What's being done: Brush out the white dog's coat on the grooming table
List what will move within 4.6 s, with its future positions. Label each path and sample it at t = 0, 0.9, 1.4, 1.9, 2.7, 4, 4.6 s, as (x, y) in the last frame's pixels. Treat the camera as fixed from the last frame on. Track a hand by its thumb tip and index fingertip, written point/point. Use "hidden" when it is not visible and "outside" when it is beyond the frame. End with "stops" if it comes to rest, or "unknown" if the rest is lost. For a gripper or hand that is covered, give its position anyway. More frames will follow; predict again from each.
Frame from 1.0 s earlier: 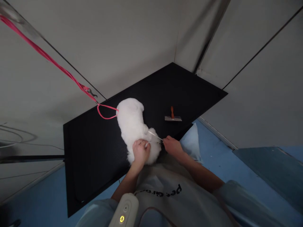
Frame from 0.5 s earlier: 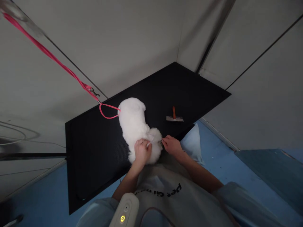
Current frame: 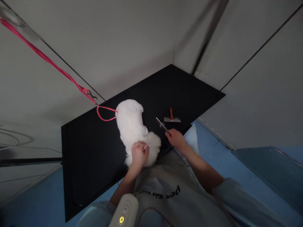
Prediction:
orange-handled slicker brush: (172, 117) (153, 130) (145, 130) (140, 108) (133, 116) (129, 114) (127, 105)
left hand: (146, 145)/(147, 147) (147, 147)/(144, 137) (146, 152)/(149, 151) (136, 148)/(139, 147) (145, 140)/(129, 133) (150, 141)/(151, 135) (141, 138)/(141, 132)
right hand: (168, 132)/(169, 135) (156, 128)/(158, 129) (145, 126)/(146, 125) (138, 114)/(139, 115) (135, 118)/(135, 117) (131, 115)/(132, 116) (127, 110)/(128, 110)

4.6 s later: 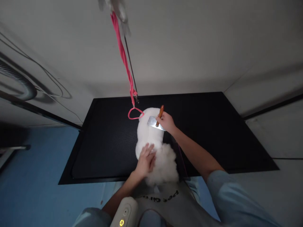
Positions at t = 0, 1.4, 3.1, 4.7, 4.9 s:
orange-handled slicker brush: (158, 120) (163, 133) (159, 154) (216, 207) (189, 187)
fluffy white dog: (153, 141) (154, 143) hidden (170, 141) (169, 140)
left hand: (152, 158)/(155, 151) (147, 147)/(148, 144) unknown
right hand: (154, 124)/(155, 123) (163, 133)/(163, 134) (162, 151)/(166, 150) (223, 207)/(219, 204) (202, 196)/(201, 193)

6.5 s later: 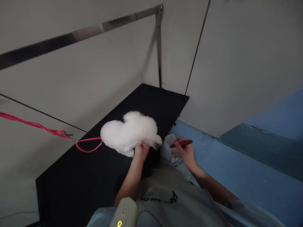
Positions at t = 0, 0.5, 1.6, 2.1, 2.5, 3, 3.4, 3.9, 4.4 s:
orange-handled slicker brush: (176, 144) (170, 144) (162, 132) (152, 136) (161, 128) (155, 150) (158, 149) (157, 146) (153, 116)
left hand: (144, 137)/(144, 138) (146, 133)/(147, 132) (146, 139)/(147, 137) (143, 143)/(145, 141) unknown
right hand: (170, 143)/(172, 143) (166, 144)/(167, 143) (165, 131)/(165, 130) (156, 129)/(156, 128) (158, 133)/(159, 133) (164, 146)/(165, 146) (167, 146)/(167, 145) (162, 146)/(163, 145) (152, 122)/(152, 120)

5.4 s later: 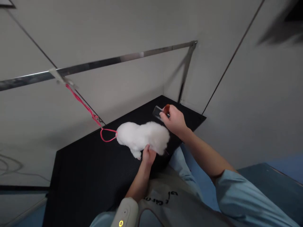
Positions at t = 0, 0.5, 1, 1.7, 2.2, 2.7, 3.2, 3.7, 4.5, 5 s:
orange-handled slicker brush: (161, 112) (134, 126) (140, 123) (136, 154) (131, 132) (130, 141) (128, 154) (148, 148) (120, 142) (118, 144)
fluffy white dog: (142, 137) (133, 139) (123, 141) (121, 130) (118, 126) (118, 128) (123, 128) (135, 130) (131, 123) (129, 126)
right hand: (158, 117)/(159, 117) (134, 132)/(136, 132) (138, 119)/(142, 121) (135, 156)/(132, 158) (134, 147)/(130, 147) (130, 150)/(127, 151) (129, 158)/(124, 159) (143, 155)/(141, 156) (122, 148)/(118, 148) (120, 149)/(115, 151)

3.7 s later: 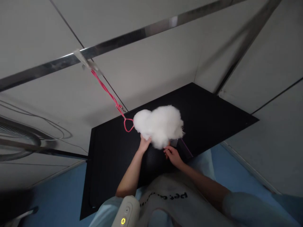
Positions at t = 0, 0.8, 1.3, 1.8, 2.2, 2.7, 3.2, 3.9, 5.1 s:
orange-handled slicker brush: (170, 146) (142, 134) (141, 137) (137, 127) (140, 134) (144, 139) (157, 135) (164, 140) (155, 135)
fluffy white dog: (159, 124) (159, 119) (156, 124) (156, 119) (155, 122) (158, 119) (158, 121) (153, 121) hidden
left hand: (153, 136)/(149, 133) (142, 128)/(141, 127) (134, 129)/(133, 126) (128, 126)/(132, 123) (127, 127)/(132, 128) (138, 119)/(142, 120) (137, 124)/(140, 122) (126, 148)/(129, 145) unknown
right hand: (164, 152)/(162, 151) (144, 141)/(140, 140) (143, 142)/(138, 143) (142, 139)/(137, 141) (144, 141)/(138, 142) (141, 145)/(137, 143) (154, 147)/(151, 146) (160, 145)/(159, 146) (156, 145)/(152, 139)

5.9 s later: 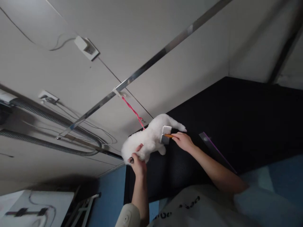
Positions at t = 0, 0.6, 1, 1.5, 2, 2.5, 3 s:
orange-handled slicker brush: (168, 135) (155, 144) (145, 169) (151, 158) (151, 150) (154, 149) (144, 158)
fluffy white dog: (148, 138) (144, 144) (142, 146) (144, 147) (142, 146) stops
left hand: (133, 150)/(139, 145) (138, 169)/(140, 163) (137, 179)/(141, 177) (145, 183)/(138, 174) (137, 179)/(139, 178) (126, 178)/(125, 181) (125, 181)/(124, 185)
right hand: (166, 139)/(163, 137) (155, 147)/(156, 149) (153, 154)/(155, 155) (155, 159)/(157, 160) (158, 151)/(157, 150) (161, 147)/(159, 146) (155, 147)/(155, 147)

